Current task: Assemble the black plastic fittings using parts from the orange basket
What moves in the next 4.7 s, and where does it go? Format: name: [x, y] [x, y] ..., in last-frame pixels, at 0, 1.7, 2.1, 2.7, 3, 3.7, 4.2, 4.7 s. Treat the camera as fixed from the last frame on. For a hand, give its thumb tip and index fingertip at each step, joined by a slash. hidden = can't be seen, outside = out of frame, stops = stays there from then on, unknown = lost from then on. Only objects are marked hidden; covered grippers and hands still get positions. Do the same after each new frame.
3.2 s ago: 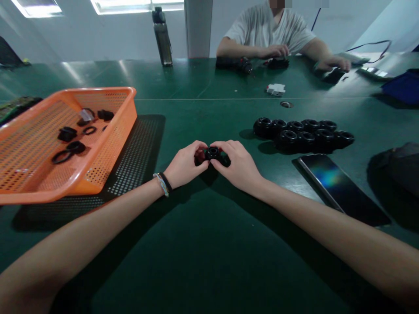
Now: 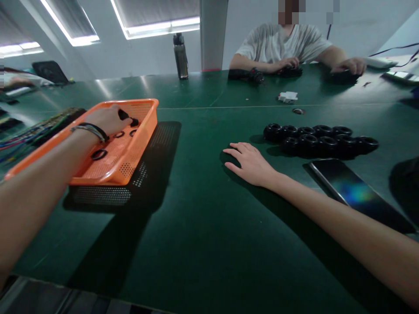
black threaded fitting body: [123, 114] [220, 180] [220, 180] [220, 180] [220, 180] [220, 180] [228, 176] [230, 169]
black domed cap nut: hidden hidden hidden [213, 166] [209, 173] [217, 175] [214, 174] [219, 168]
right hand: [225, 163]/[222, 151] [219, 163]/[226, 140] [219, 164]/[225, 140] [219, 166]/[223, 144] [221, 163]/[223, 145] [237, 160]/[229, 156] [232, 180]/[223, 160] [226, 178]/[225, 164]

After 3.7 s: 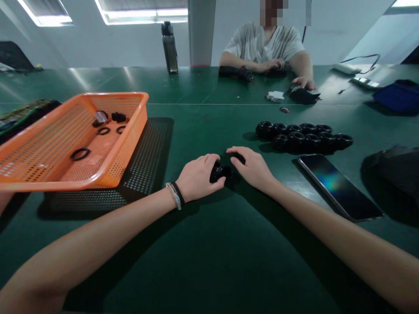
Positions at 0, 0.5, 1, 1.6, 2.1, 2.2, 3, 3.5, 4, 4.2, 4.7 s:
black threaded fitting body: [227, 173] [225, 173] [228, 167] [240, 153] [235, 156] [235, 157] [227, 160] stops
black domed cap nut: [215, 173] [213, 172] [218, 166] [219, 170] [222, 159] [222, 160] [218, 159] stops
left hand: [223, 178]/[220, 162] [215, 178]/[218, 160] [225, 171]/[229, 157] [227, 181]/[220, 168] [224, 167]/[224, 156] [224, 166]/[224, 156] [221, 164]/[219, 155] [222, 169]/[222, 159] stops
right hand: [233, 157]/[224, 154] [229, 177]/[219, 158] [224, 176]/[223, 161] [245, 154]/[247, 149] [242, 158]/[243, 152] [239, 159]/[240, 152] [230, 166]/[228, 154] [229, 171]/[226, 160] [228, 171]/[226, 163] [228, 171]/[225, 162] [229, 171]/[227, 159]

